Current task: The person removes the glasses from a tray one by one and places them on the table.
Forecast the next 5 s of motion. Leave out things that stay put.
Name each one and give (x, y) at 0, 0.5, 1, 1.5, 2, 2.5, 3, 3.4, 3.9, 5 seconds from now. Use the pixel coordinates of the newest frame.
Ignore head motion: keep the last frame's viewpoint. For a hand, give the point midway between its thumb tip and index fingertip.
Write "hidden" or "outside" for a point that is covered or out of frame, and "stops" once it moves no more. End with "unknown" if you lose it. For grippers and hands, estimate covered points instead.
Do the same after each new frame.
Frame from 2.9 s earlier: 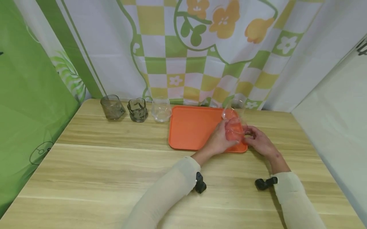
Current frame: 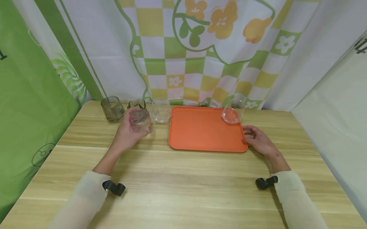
pink tinted glass: (140, 122) (127, 122) (121, 122) stops
left hand: (146, 120) (132, 119) (126, 119) (124, 119) (124, 120) (124, 120) (122, 119) (121, 116) (131, 112) (183, 127)

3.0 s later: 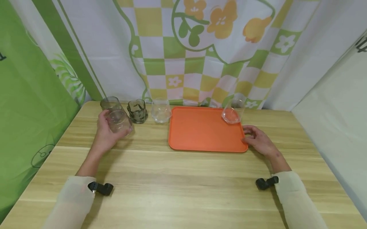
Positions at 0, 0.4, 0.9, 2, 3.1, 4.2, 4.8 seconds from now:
left hand: (122, 120) (121, 116) (130, 112) (183, 127) (222, 117) (234, 111) (235, 114)

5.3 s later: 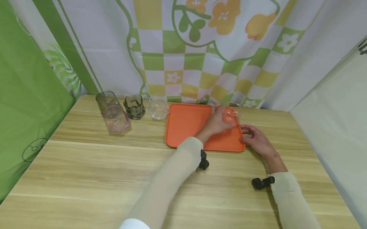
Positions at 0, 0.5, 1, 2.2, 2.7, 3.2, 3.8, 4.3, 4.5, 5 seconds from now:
clear gold-rimmed glass: (231, 113) (229, 115) (223, 117) (186, 123) (165, 123) (147, 121) (136, 120) (139, 120) (141, 120) (143, 120)
left hand: (232, 115) (229, 119) (224, 117) (188, 124) (168, 124) (149, 121) (139, 122) (141, 121) (144, 120) (145, 120)

